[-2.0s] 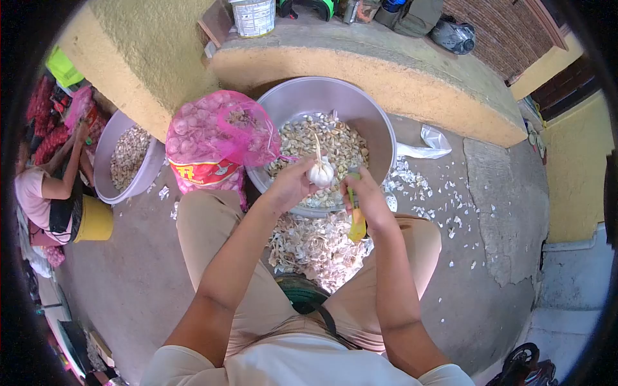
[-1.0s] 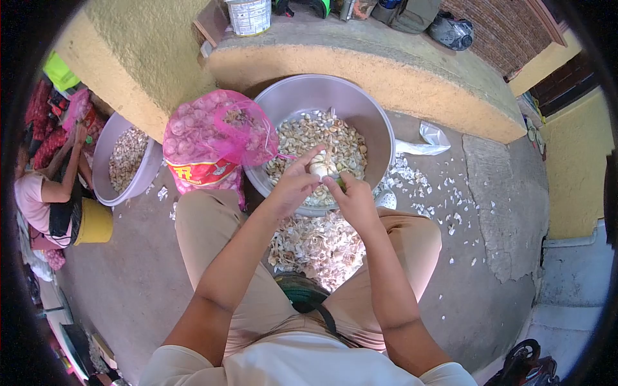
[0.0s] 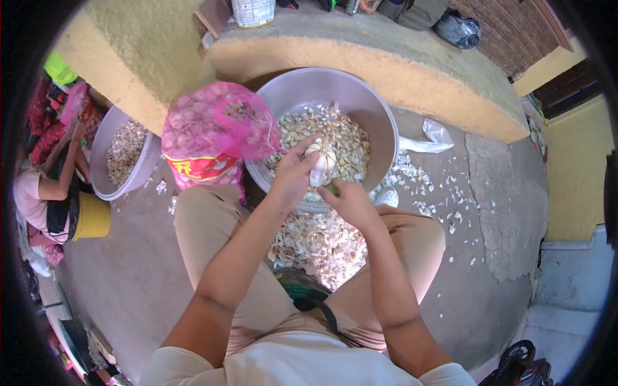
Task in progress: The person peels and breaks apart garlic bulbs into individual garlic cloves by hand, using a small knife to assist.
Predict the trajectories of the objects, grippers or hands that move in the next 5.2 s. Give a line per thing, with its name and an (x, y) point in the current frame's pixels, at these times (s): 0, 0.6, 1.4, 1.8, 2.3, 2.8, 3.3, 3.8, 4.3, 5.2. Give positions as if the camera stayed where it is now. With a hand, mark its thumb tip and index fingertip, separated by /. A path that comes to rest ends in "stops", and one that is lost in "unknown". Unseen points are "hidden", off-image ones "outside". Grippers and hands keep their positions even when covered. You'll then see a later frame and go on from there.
garlic bulb: (321, 157) (341, 175) (363, 171) (338, 188) (332, 178) (333, 180) (333, 181) (331, 179) (321, 178) (298, 167)
small yellow-green knife: (332, 189) (362, 194) (371, 197) (362, 197) (357, 202) (351, 204) (353, 203) (350, 205) (348, 211) (355, 205)
left hand: (315, 152)/(319, 137) (342, 194)/(338, 176) (328, 196)/(326, 180) (338, 175)/(342, 184) (327, 164)/(334, 169) (326, 167)/(330, 170) (327, 167)/(333, 171) (322, 166)/(330, 167) (308, 158)/(327, 167) (294, 144)/(309, 153)
right hand: (320, 192)/(333, 193) (359, 161)/(358, 171) (384, 154)/(380, 165) (344, 183)/(351, 184) (332, 182)/(340, 170) (326, 192)/(336, 180) (330, 192)/(337, 173) (323, 189)/(332, 171) (332, 185)/(329, 168) (356, 169)/(358, 162)

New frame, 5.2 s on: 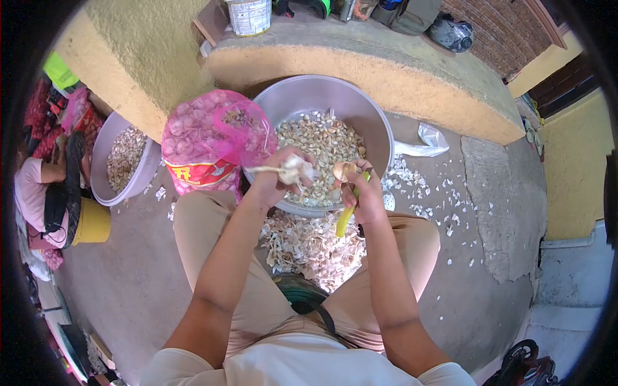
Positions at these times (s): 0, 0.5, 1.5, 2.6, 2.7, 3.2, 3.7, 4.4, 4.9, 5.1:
garlic bulb: (294, 171) (314, 186) (299, 174) (312, 180) (310, 182) (299, 185) (300, 176) (320, 174) (330, 159) (315, 146)
small yellow-green knife: (350, 207) (345, 207) (357, 207) hidden hidden hidden hidden (443, 205) (350, 188) (337, 150)
left hand: (289, 148)/(304, 157) (330, 184)/(328, 183) (306, 159)/(299, 152) (318, 160)/(320, 159) (317, 161)/(319, 161) (304, 167)/(306, 165) (302, 159)/(306, 160) (327, 193)/(329, 163) (339, 166)/(335, 144) (320, 135)/(325, 140)
right hand: (350, 172)/(351, 165) (332, 176)/(331, 174) (364, 164)/(358, 164) (366, 296)/(360, 298) (365, 296)/(360, 299) (362, 278)/(358, 283) (358, 265)/(355, 270) (433, 174)/(428, 171) (343, 151)/(336, 152) (324, 138)/(326, 133)

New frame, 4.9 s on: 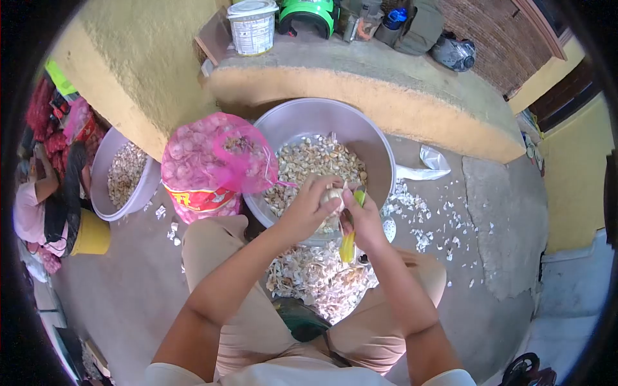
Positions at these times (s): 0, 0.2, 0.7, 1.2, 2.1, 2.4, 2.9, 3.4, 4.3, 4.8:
garlic bulb: (332, 200) (317, 185) (311, 174) (311, 177) (295, 171) (310, 181) (304, 182) (312, 193) (308, 187) (309, 181)
small yellow-green knife: (351, 229) (339, 190) (326, 181) (328, 188) (354, 196) (323, 188) (327, 195) (341, 198) (331, 192) (333, 197)
left hand: (341, 207)/(337, 183) (322, 174)/(327, 178) (302, 160)/(319, 178) (305, 160)/(318, 183) (289, 154)/(305, 173) (303, 167)/(311, 188) (299, 162)/(312, 181) (307, 168)/(316, 193) (304, 163)/(318, 190) (317, 178)/(312, 179)
right hand: (345, 192)/(338, 191) (326, 178)/(328, 172) (312, 170)/(315, 164) (313, 184)/(312, 164) (332, 173)/(342, 155) (305, 191)/(314, 163) (304, 189)/(307, 174) (322, 181)/(326, 181) (311, 187)/(315, 181) (318, 182)/(320, 178)

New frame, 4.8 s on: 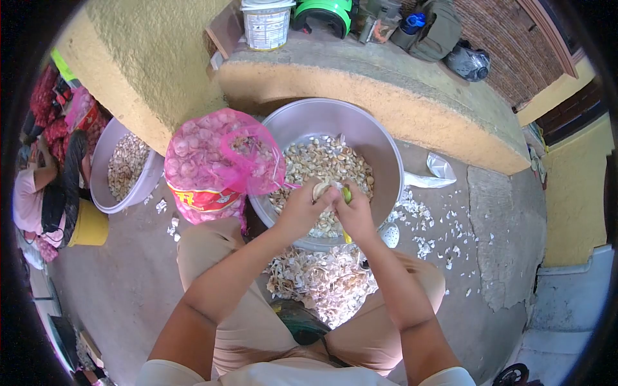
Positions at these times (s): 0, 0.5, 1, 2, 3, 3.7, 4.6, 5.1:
garlic bulb: (323, 192) (323, 198) (324, 198) (337, 203) (350, 194) (358, 186) (351, 194) (354, 193)
small yellow-green knife: (347, 209) (346, 210) (348, 210) (353, 228) (361, 224) (366, 218) (357, 225) (360, 226)
left hand: (333, 190)/(327, 189) (327, 185)/(323, 191) (327, 181)/(330, 191) (330, 188)/(323, 200) (331, 193)/(330, 185) (321, 177)/(321, 173) (339, 202)/(341, 187) (330, 179)/(324, 166)
right hand: (332, 193)/(335, 189) (332, 186)/(333, 200) (334, 186)/(333, 196) (334, 197)/(334, 193) (336, 203)/(347, 190) (346, 189)/(351, 182) (352, 180)/(345, 189) (365, 175)/(352, 187)

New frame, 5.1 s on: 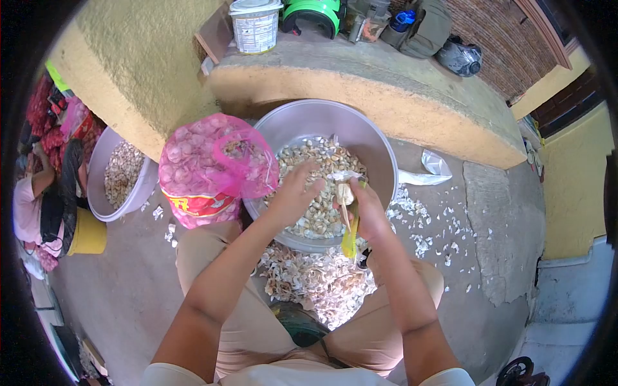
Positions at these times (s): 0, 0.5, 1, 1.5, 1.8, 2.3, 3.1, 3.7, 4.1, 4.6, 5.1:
garlic bulb: (345, 193) (335, 194) (340, 199) (340, 192) (340, 194) (336, 197) (332, 194) (331, 193) (329, 189) (327, 195) (326, 194)
small yellow-green knife: (351, 227) (347, 224) (360, 227) (354, 225) (350, 229) (347, 232) (348, 231) (348, 227) (345, 224) (340, 226) (338, 225)
left hand: (320, 180)/(314, 168) (333, 206)/(326, 208) (318, 187)/(304, 204) (338, 205)/(324, 186) (339, 204)/(326, 189) (323, 196)/(321, 193) (333, 200)/(326, 182) (326, 184)/(320, 182) (328, 185)/(328, 192) (319, 183)/(321, 204) (290, 161)/(301, 184)
right hand: (355, 175)/(342, 187) (337, 186)/(335, 194) (346, 191)/(338, 198) (346, 182)/(343, 188) (345, 184)/(340, 189) (343, 185)/(337, 193) (339, 188)/(334, 200) (326, 196)/(334, 196) (329, 192)/(333, 187) (324, 196)/(329, 192) (333, 190)/(326, 185)

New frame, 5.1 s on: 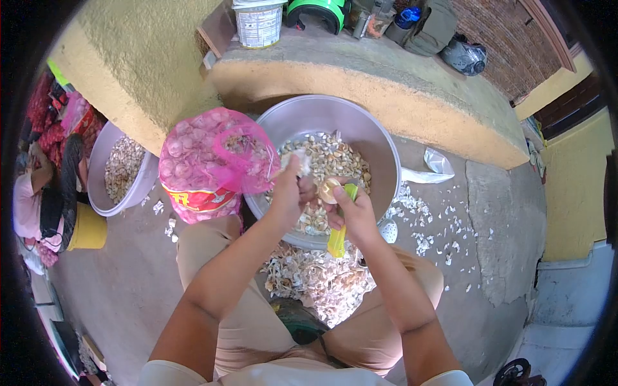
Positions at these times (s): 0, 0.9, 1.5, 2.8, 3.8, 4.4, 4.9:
garlic bulb: (329, 190) (329, 181) (326, 180) (308, 180) (323, 180) (321, 177) hidden
small yellow-green knife: (341, 222) (349, 217) (342, 213) (341, 209) (336, 213) (339, 208) (330, 225)
left hand: (293, 156)/(304, 180) (318, 174)/(330, 183) (314, 173)/(324, 180) (306, 161)/(316, 159) (318, 168)/(325, 187) (311, 165)/(315, 187) (300, 204)/(290, 204)
right hand: (336, 186)/(328, 182) (334, 187)/(337, 176) (340, 173)/(329, 183) (326, 174)/(333, 167) (322, 180)/(322, 171) (323, 181)/(321, 171) (332, 231)/(332, 220)

